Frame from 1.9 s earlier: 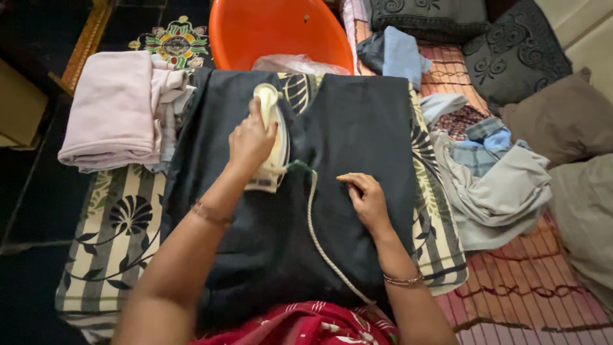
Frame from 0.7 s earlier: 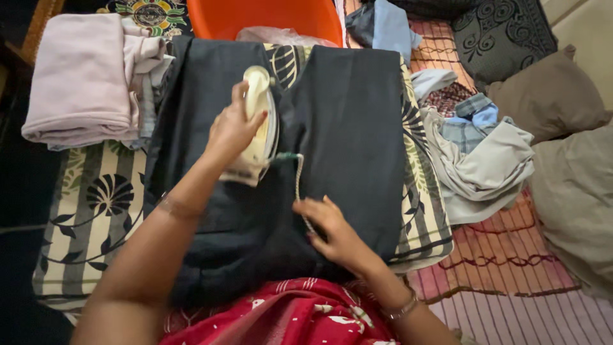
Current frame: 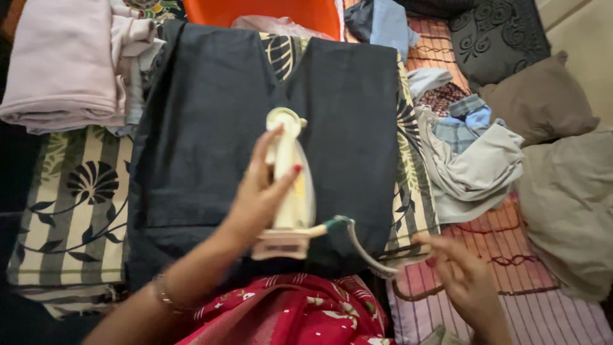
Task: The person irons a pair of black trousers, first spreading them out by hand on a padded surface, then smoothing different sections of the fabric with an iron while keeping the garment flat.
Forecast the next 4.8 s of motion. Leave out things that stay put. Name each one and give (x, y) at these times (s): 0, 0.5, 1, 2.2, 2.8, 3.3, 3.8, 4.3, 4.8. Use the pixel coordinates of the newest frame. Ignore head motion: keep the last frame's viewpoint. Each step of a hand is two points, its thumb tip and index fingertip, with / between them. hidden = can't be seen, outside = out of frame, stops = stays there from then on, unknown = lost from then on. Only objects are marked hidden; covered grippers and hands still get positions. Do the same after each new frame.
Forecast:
cream electric iron: (287, 187) (329, 202) (314, 123) (321, 128) (348, 157) (339, 136) (357, 168) (345, 139) (352, 155)
left hand: (295, 171)/(278, 129) (333, 205)/(337, 167) (301, 198)/(295, 164) (296, 197)/(290, 167) (297, 194)/(291, 164) (296, 185)/(291, 169) (300, 156)/(296, 128) (278, 144)/(271, 113) (287, 143)/(270, 112)
right hand: (429, 265)/(414, 238) (329, 238)/(347, 193) (326, 137)/(330, 99) (346, 136)/(330, 93) (371, 168)/(364, 124) (367, 140)/(353, 98) (380, 179)/(376, 134) (369, 144)/(362, 99) (376, 161)/(373, 117)

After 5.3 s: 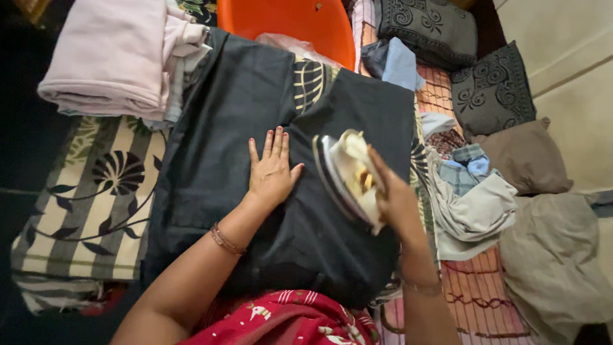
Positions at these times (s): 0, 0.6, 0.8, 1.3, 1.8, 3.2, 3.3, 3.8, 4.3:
cream electric iron: (352, 179) (327, 132) (325, 132) (365, 204) (346, 119) (390, 200) (397, 220) (402, 141) (391, 194)
left hand: (302, 167)/(284, 132) (306, 169)/(289, 133) (304, 171)/(293, 137) (304, 171)/(293, 139) (302, 168)/(292, 139) (301, 168)/(295, 139) stops
right hand: (383, 189)/(374, 149) (351, 137)/(344, 98) (350, 137)/(341, 97) (385, 213)/(388, 173) (370, 122)/(365, 84) (411, 211)/(416, 171) (416, 229)/(425, 189) (420, 144)/(426, 111) (414, 203)/(416, 165)

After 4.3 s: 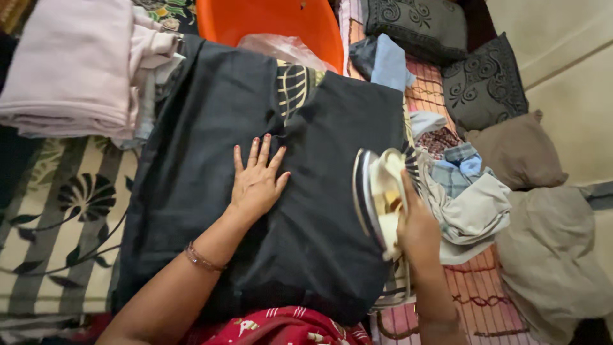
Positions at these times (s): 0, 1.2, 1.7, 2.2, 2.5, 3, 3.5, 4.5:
cream electric iron: (382, 201) (342, 192) (318, 121) (331, 210) (313, 157) (331, 204) (320, 200) (312, 195)
left hand: (287, 175)/(282, 146) (288, 173)/(282, 145) (287, 173)/(279, 148) (286, 171)/(278, 144) (287, 169)/(271, 138) stops
right hand: (406, 209)/(406, 170) (370, 199)/(363, 158) (342, 123)/(335, 82) (362, 220)/(351, 178) (342, 160)/(331, 122) (362, 212)/(352, 175) (352, 212)/(341, 168) (341, 202)/(330, 163)

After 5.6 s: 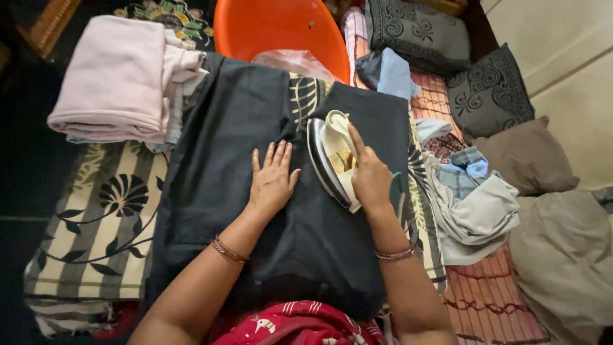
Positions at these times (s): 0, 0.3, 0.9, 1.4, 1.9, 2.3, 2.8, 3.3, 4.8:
cream electric iron: (336, 160) (346, 199) (347, 179) (352, 191) (359, 173) (363, 148) (372, 193) (365, 158) (371, 198)
right hand: (364, 164)/(353, 126) (373, 207)/(366, 170) (377, 185)/(368, 147) (382, 198)/(374, 159) (388, 178)/(384, 140) (388, 150)/(385, 114) (400, 203)/(396, 162) (391, 164)/(386, 126) (401, 204)/(394, 169)

